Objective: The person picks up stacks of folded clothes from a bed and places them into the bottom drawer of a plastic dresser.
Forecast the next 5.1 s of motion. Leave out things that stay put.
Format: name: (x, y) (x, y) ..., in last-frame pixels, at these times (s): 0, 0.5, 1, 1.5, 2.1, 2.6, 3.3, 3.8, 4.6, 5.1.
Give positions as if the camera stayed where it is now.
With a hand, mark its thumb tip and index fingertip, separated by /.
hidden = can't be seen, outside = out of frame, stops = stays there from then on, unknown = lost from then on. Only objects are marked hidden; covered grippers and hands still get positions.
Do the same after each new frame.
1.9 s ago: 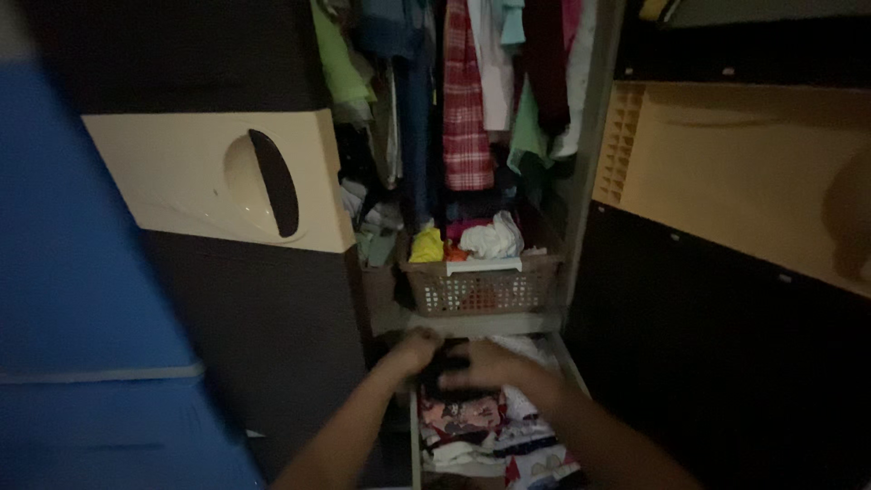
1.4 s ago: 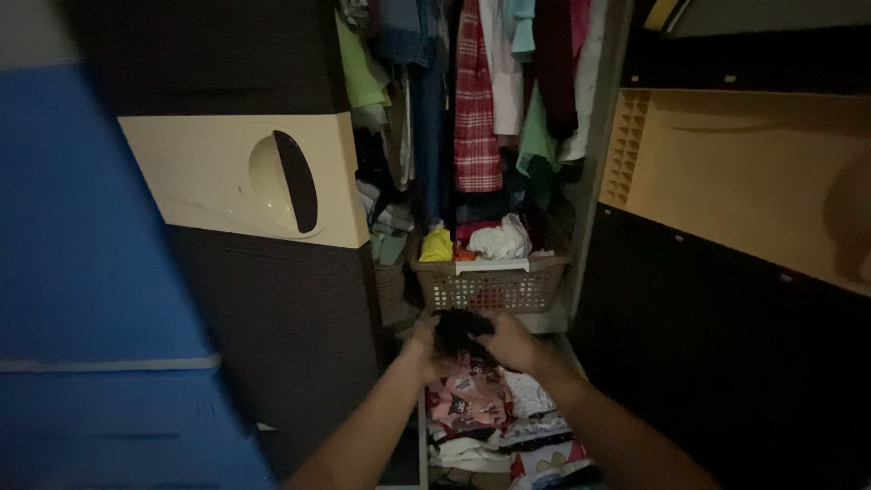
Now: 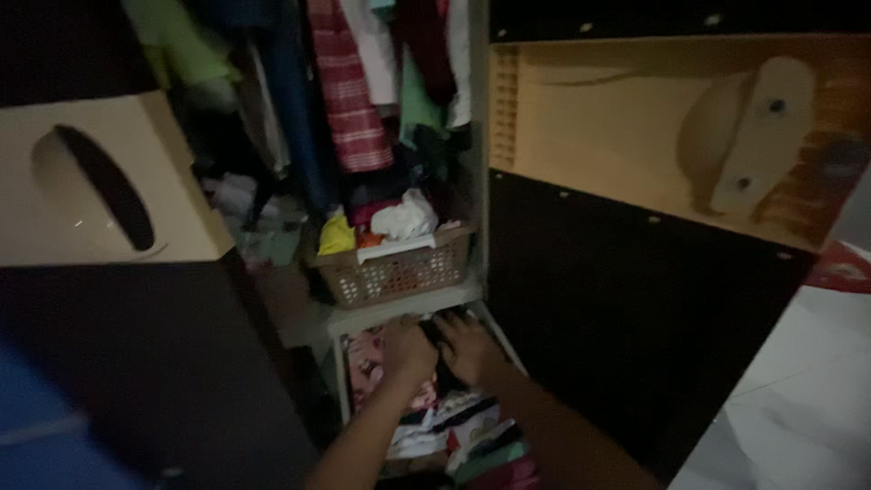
black folded garment: (446, 348) (442, 337) (441, 306) (446, 331) (449, 332) (398, 329) stops
small floral patterned garment: hidden hidden hidden hidden hidden outside (422, 415) (432, 420) (422, 442) (422, 446)
left hand: (437, 336)/(408, 306) (438, 378)/(418, 320) (444, 356)/(416, 313) (442, 342)/(411, 305) (434, 383)/(414, 329) (413, 384)/(411, 326) (409, 437)/(401, 425) (414, 440)/(411, 430) (411, 435)/(427, 404) (421, 430)/(435, 400)
right hand: (445, 349)/(432, 312) (438, 346)/(445, 314) (436, 335)/(444, 303) (439, 333)/(450, 302) (435, 344)/(441, 315) (439, 487)/(430, 465) (433, 435)/(398, 402) (458, 425)/(455, 422) (441, 452)/(453, 449) (442, 449)/(425, 447)

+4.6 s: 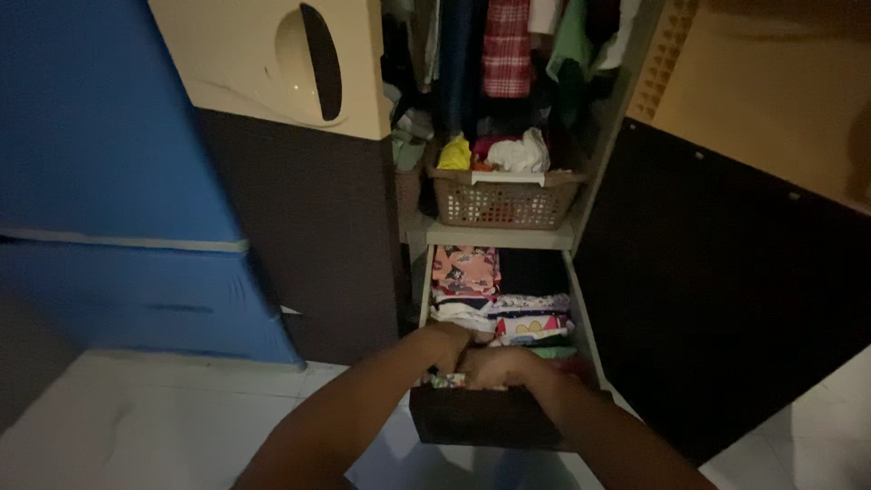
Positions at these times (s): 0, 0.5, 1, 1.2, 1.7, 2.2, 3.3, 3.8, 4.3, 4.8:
dark plastic drawer with pink, green and black clothes: (504, 338) (504, 338) (504, 338) (504, 338) (504, 338) (504, 338) (493, 327) (495, 318) (502, 281) (502, 281)
small floral patterned garment: (456, 378) (456, 382) (449, 394) (448, 394) (465, 394) hidden hidden hidden hidden hidden
left hand: (450, 369)/(469, 348) (459, 369)/(478, 347) (457, 363)/(484, 343) (454, 361)/(476, 348) (453, 358)/(472, 348) (447, 365)/(483, 342) (461, 391)/(463, 356) (458, 352)/(453, 311) (377, 202)/(357, 165) (183, 143)/outside
right hand: (470, 393)/(481, 394) (473, 390)/(457, 384) (472, 400)/(464, 392) (464, 393)/(445, 390) (442, 403)/(460, 392) (447, 417)/(456, 401) (477, 383)/(484, 348) (469, 342)/(467, 295) (382, 185)/(388, 164) (220, 140)/outside

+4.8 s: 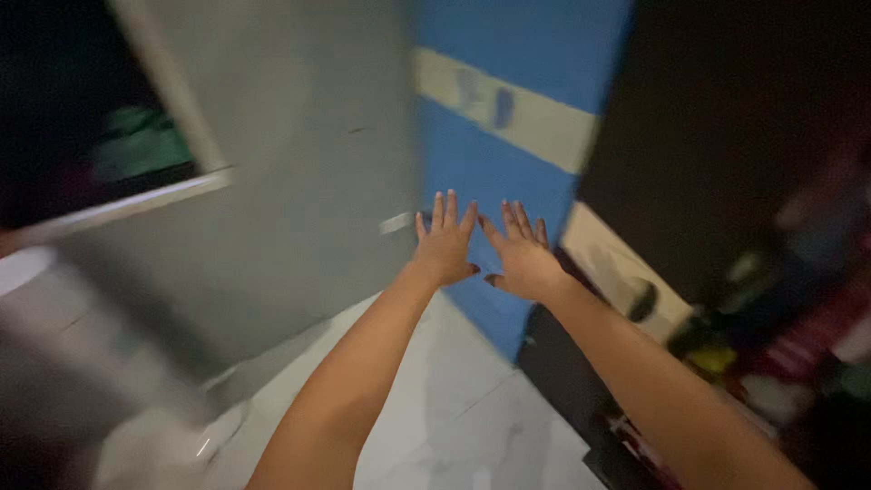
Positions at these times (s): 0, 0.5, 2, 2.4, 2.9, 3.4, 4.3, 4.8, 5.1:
left hand: (476, 275)/(471, 205) (20, 446)/(1, 345) unknown
right hand: (489, 287)/(484, 218) (118, 437)/(39, 354) unknown

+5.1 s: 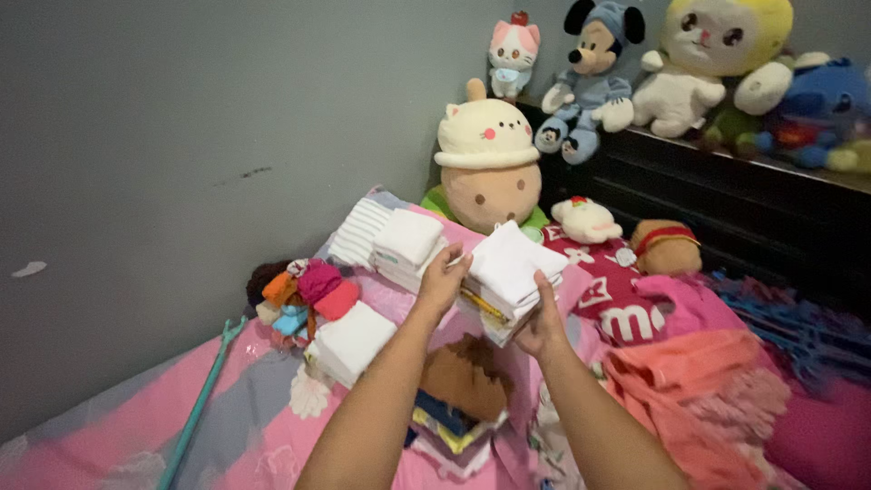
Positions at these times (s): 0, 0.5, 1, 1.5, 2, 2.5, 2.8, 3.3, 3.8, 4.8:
stack of folded white and yellow clothes: (510, 280) (659, 355) hidden hidden hidden hidden hidden hidden hidden hidden
left hand: (468, 259)/(458, 248) (564, 270)/(592, 315) outside unknown
right hand: (539, 273)/(509, 269) (702, 321)/(622, 312) outside unknown

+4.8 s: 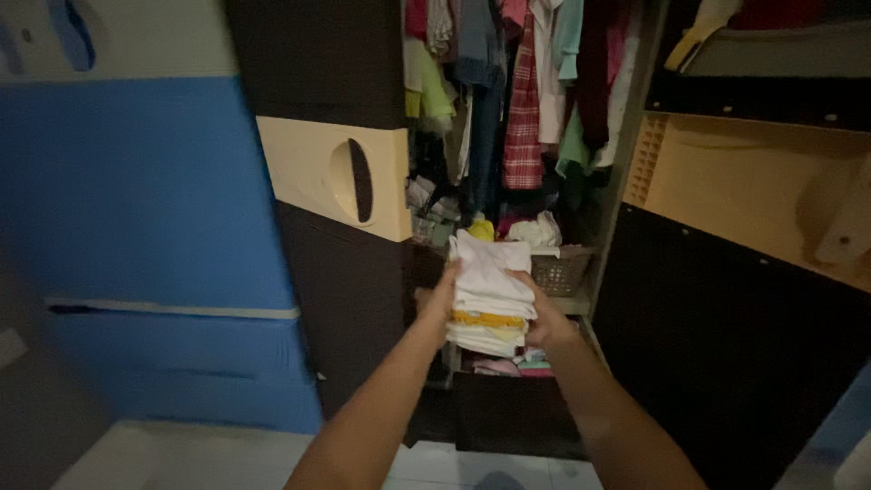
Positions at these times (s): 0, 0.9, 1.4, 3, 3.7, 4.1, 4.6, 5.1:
stack of folded white and yellow clothes: (489, 294) (439, 278) (411, 271) (410, 290) (431, 272) (430, 270) (434, 278) (435, 283)
dark brown wardrobe door with cream handle panel: (338, 177) (218, 200) (232, 204) stops
dark plastic drawer with rolled pastel clothes: hidden (401, 352) (401, 352) (369, 339) (357, 377) (360, 389) stops
left hand: (461, 262)/(426, 294) (358, 295)/(359, 306) (380, 313)/(387, 331) (352, 357)/(353, 367) (340, 467)/(332, 474) outside (375, 349)/(372, 357) (390, 352)/(380, 355)
right hand: (511, 272)/(488, 285) (459, 252)/(438, 267) (432, 245)/(410, 263) (429, 264)/(407, 281) (451, 253)/(430, 264) (451, 249)/(428, 257) (456, 259)/(432, 268) (455, 266)/(435, 273)

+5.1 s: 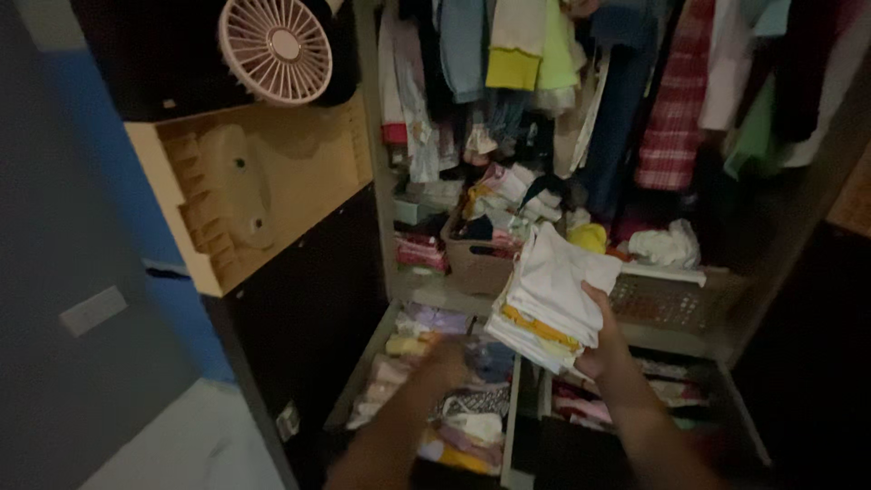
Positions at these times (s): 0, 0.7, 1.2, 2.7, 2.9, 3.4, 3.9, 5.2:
stack of folded white and yellow clothes: (553, 299) (520, 306) (472, 333) (491, 347) (487, 343) (481, 345) (479, 331) (426, 343)
left hand: (480, 360)/(468, 358) (465, 333)/(473, 337) (452, 320)/(470, 337) (492, 319)/(488, 338) (491, 319)/(485, 335) (476, 312)/(483, 329) (466, 297)/(484, 318) (414, 307)/(422, 317)
right hand: (587, 285)/(555, 285) (550, 289)/(529, 295) (490, 309)/(472, 323) (508, 323)/(499, 330) (502, 322)/(494, 331) (494, 318)/(486, 330) (495, 306)/(488, 324) (467, 337)/(470, 339)

